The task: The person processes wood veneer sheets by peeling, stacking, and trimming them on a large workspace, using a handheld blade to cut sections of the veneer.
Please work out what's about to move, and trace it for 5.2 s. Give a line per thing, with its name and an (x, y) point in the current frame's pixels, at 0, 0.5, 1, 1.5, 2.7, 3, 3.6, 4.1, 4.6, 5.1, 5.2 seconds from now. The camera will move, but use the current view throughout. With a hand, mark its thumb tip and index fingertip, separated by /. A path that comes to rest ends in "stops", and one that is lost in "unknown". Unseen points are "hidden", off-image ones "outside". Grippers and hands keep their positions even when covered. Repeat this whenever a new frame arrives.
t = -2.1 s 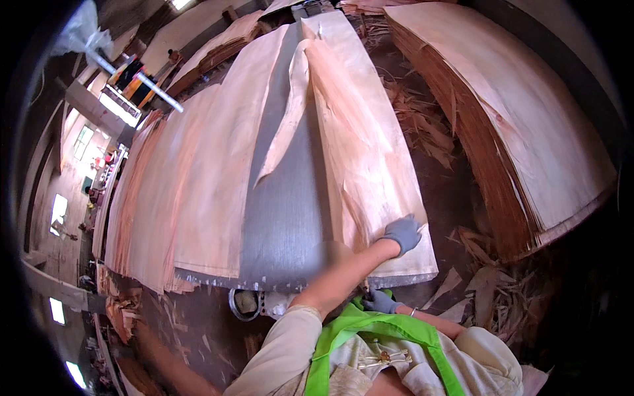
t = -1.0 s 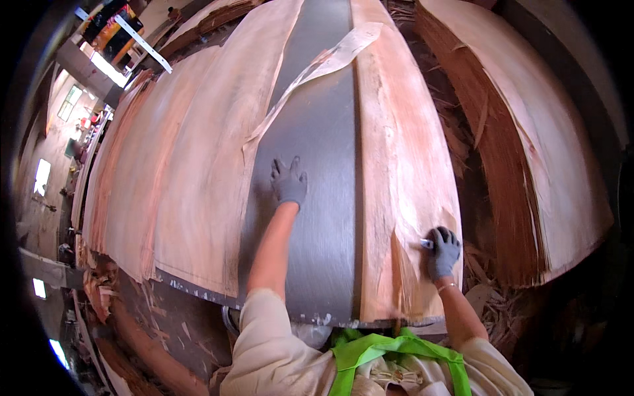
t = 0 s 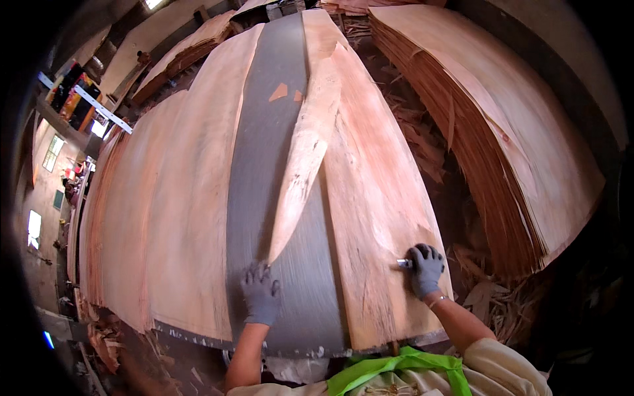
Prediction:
long veneer strip: (304, 163) (252, 371) (241, 338) stops
short veneer offcut: hidden hidden hidden (376, 296) (378, 285) (381, 288) (381, 284) (380, 293) (374, 297) (370, 306) (374, 311)
black handheld blade: (408, 263) (409, 251) (427, 295) (429, 293) (407, 290) (408, 287) (396, 303) (393, 305) (408, 260) (369, 263) (370, 263)
left hand: (273, 283)/(264, 267) outside (379, 319)/(359, 309) (374, 307)/(368, 303) (396, 318)/(385, 321) (399, 318)/(391, 323) (397, 318)/(387, 321) (398, 322)/(391, 326) (381, 320)/(375, 331) (384, 330)/(376, 342) (386, 336)/(377, 349)
right hand: (413, 262)/(414, 252) (414, 256)/(412, 249) (419, 290)/(413, 295) (419, 284)/(414, 293) (402, 300)/(413, 293) (404, 298)/(411, 293) (401, 305)/(406, 302) (402, 307)/(404, 306) (407, 266)/(402, 259) (370, 259)/(363, 252) (370, 259)/(363, 252)

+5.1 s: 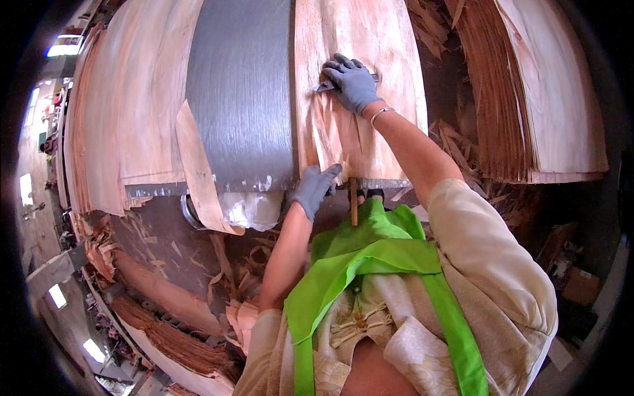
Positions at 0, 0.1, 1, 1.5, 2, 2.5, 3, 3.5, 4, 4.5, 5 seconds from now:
short veneer offcut: (327, 134) (331, 139) (365, 186) (480, 146) (539, 118) (521, 42) outside outside outside hidden hidden
black handheld blade: (332, 85) (333, 85) (395, 153) (521, 125) (548, 111) (531, 32) outside outside outside outside hidden
left hand: (341, 166)/(331, 181) (341, 174)/(331, 190) (368, 232)/(366, 231) (462, 195)/(451, 182) (543, 101)/(541, 94) (519, 21)/(516, 19) outside outside outside outside outside
right hand: (334, 81)/(326, 72) (332, 80)/(326, 72) (380, 140)/(374, 152) (511, 115)/(503, 116) (540, 106)/(537, 104) (521, 25)/(516, 23) outside outside outside outside unknown

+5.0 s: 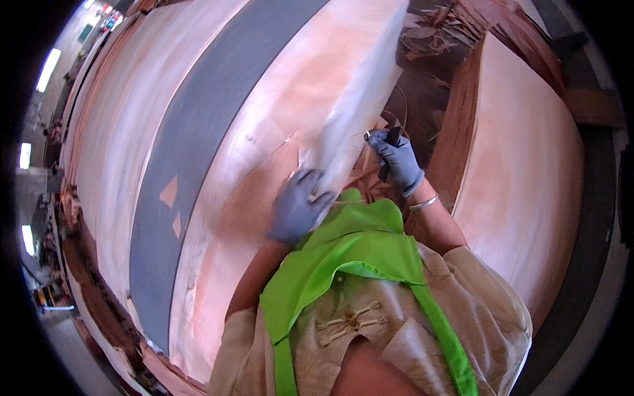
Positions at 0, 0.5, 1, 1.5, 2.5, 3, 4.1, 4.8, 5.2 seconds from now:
black handheld blade: (390, 148) (357, 149) (338, 141) (358, 136) (299, 129) (293, 128) (297, 124) (409, 179) (344, 254)
thin strip of veneer tape: (355, 139) (331, 148) (310, 208) (305, 203) (282, 147) (280, 150) (289, 137) hidden hidden
left hand: (325, 194)/(319, 177) (324, 153)/(324, 146) (316, 179)/(325, 175) (315, 173)/(321, 177) (282, 184)/(280, 173) (283, 184)/(281, 172) (295, 157)/(289, 141) (273, 199)/(264, 188) (301, 312)/(292, 306)
right hand: (371, 140)/(367, 138) (343, 150)/(340, 152) (323, 127)/(323, 130) (349, 118)/(349, 123) (300, 137)/(300, 138) (290, 138)/(297, 133) (294, 134)/(295, 131) (410, 183)/(414, 178) (371, 216)/(367, 208)

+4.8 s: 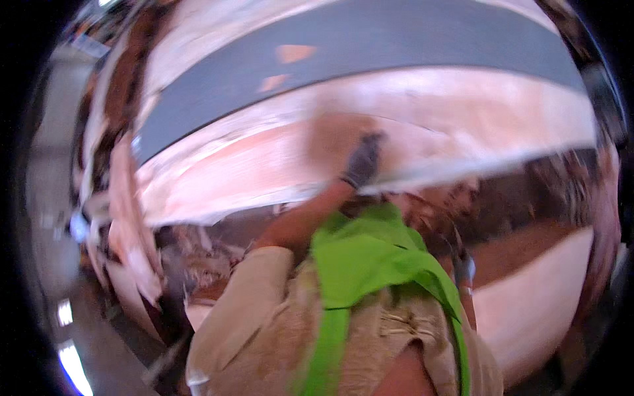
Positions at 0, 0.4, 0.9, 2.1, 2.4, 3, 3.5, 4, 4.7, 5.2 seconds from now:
large wood veneer sheet: (347, 139) (347, 139) (347, 139) (347, 139) (347, 139) (347, 139) (155, 202) (138, 256) (183, 329) (210, 368)
black handheld blade: (458, 247) (370, 246) (233, 230) (169, 209) (170, 211) (169, 207) (158, 211) (147, 263) (160, 353) (195, 389)
long bamboo stick: hidden hidden (136, 200) (136, 200) (136, 200) (135, 186) (133, 218) (134, 264) (145, 338) (174, 373)
left hand: (375, 155)/(378, 139) (287, 245)/(285, 235) (226, 282)/(220, 277) (146, 229)/(144, 222) (149, 208)/(145, 197) (142, 185)/(144, 180) (137, 221)/(142, 217) (150, 217)/(156, 214) (183, 251)/(190, 250) (183, 259)/(192, 258)
right hand: (456, 251)/(460, 251) (413, 241)/(416, 233) (229, 235)/(234, 230) (166, 199)/(167, 203) (166, 201)/(168, 205) (165, 200)/(168, 203) (153, 204)/(162, 208) (143, 256)/(149, 260) (157, 346)/(161, 344) (194, 386)/(197, 384)

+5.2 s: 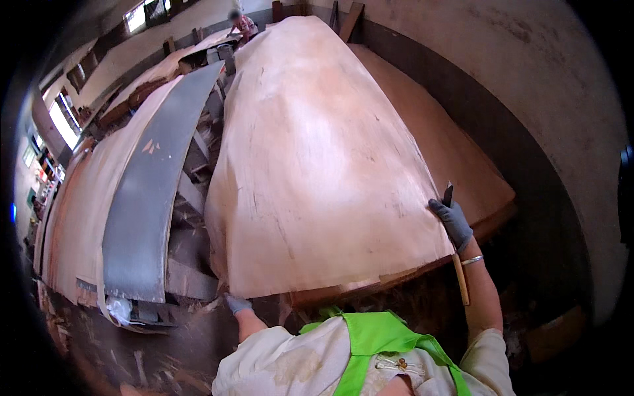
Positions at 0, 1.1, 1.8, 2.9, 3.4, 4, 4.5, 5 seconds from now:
large wood veneer sheet: (322, 163) (369, 141) (376, 146) (370, 165) (376, 189) (398, 203) (392, 205) (398, 164)
black handheld blade: (448, 198) (488, 157) (491, 177) (487, 178) (486, 203) (492, 205) (488, 208) (489, 222)
long bamboo stick: (460, 277) (506, 192) (486, 167) hidden hidden (490, 188) (491, 218) (488, 201)
left hand: (221, 289)/(227, 282) (324, 248)/(309, 248) (310, 266)/(304, 266) (326, 277)/(316, 274) (297, 276)/(292, 283) (294, 293)/(296, 294) (275, 303)/(280, 304) (416, 254)/(405, 240)
right hand: (430, 197)/(428, 204) (482, 160)/(482, 153) (486, 179)/(488, 174) (480, 180)/(482, 177) (482, 206)/(482, 201) (490, 209)/(494, 206) (485, 213)/(488, 210) (487, 222)/(491, 219)

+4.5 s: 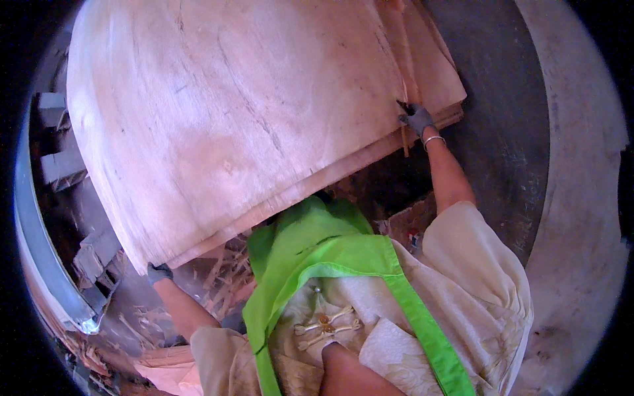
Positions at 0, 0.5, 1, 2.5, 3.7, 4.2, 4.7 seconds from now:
large wood veneer sheet: (243, 94) (244, 32) (64, 100) stops
black handheld blade: (406, 108) (401, 135) hidden (302, 98) (88, 295) (82, 288) (83, 292)
long bamboo stick: (404, 134) (397, 112) (437, 151) (246, 6) hidden (37, 271) (40, 255)
left hand: (148, 262)/(153, 256) (253, 204)/(233, 185) unknown
right hand: (400, 115)/(406, 108) (396, 135)/(406, 129) (442, 183)/(449, 182) (282, 101)/(293, 108) (78, 292)/(83, 294) stops

